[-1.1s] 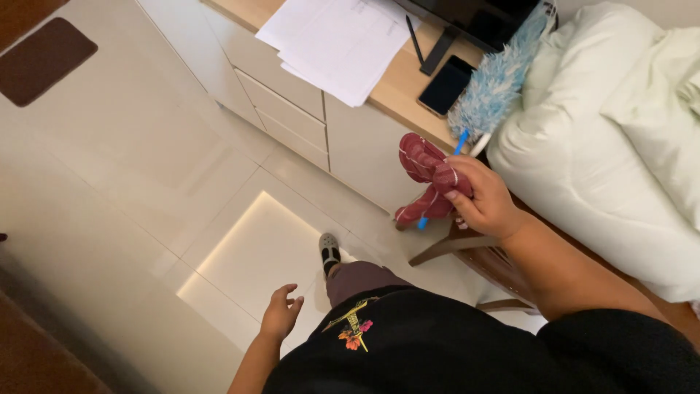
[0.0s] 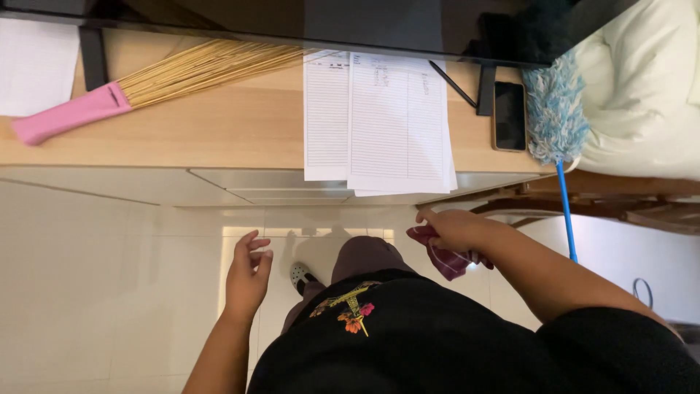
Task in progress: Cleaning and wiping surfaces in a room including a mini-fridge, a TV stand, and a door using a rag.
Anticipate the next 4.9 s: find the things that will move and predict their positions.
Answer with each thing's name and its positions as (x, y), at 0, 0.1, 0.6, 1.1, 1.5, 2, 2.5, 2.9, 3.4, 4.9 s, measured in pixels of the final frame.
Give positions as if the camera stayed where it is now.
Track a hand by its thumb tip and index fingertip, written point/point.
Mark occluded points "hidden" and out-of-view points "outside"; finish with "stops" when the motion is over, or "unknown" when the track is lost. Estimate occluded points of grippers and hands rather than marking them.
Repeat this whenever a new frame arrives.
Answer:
maroon checked rag: (446, 255) (443, 262) (434, 223) (429, 212) (453, 218) (443, 195) (431, 144) (437, 133) (451, 159) (302, 112)
stack of white lined papers: (380, 120) (380, 120) (380, 120) (393, 121) (394, 114) (366, 101) (363, 96) (360, 97) (370, 110) (370, 110)
left hand: (268, 255)/(255, 234) (280, 228)/(265, 205) (316, 183)/(296, 168) (333, 157)/(319, 132) (373, 192)/(386, 166) (337, 160)/(350, 149) (331, 149)/(344, 140) (320, 149)/(334, 137) (200, 122)/(175, 83) unknown
right hand: (432, 246)/(421, 226) (438, 250)/(429, 218) (442, 223)/(457, 183) (434, 201)/(433, 183) (451, 200)/(452, 191) (443, 183)/(439, 159) (430, 143)/(426, 120) (438, 132)/(436, 108) (453, 158)/(452, 135) (312, 90)/(317, 75)

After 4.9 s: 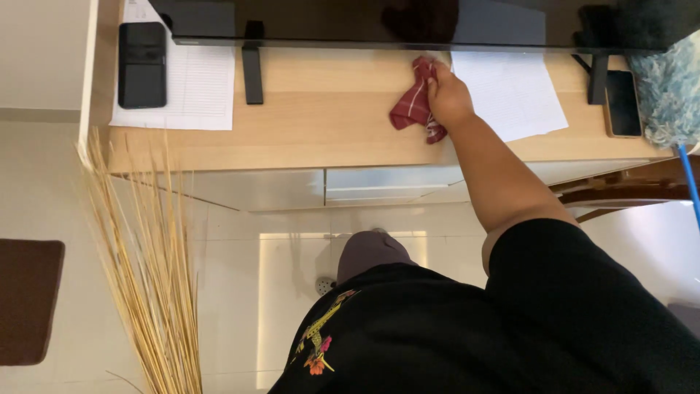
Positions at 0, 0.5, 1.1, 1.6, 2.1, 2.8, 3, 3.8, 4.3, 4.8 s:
maroon checked rag: (417, 101) (303, 142) (240, 146) (132, 159) (388, 137) (380, 144) (424, 173) (447, 179) (437, 168) (526, 212)
stick broom with pink handle: hidden hidden (3, 289) outside (14, 179) (222, 210) (252, 206) (281, 177) (272, 176) (357, 158)
right hand: (430, 79)/(433, 65) (311, 130)/(301, 103) (258, 168)/(236, 140) (149, 176)/(124, 153) (386, 134)/(394, 116) (382, 144)/(387, 124) (439, 163)/(443, 145) (453, 154)/(473, 129) (444, 139)/(459, 116) (559, 203)/(550, 193)

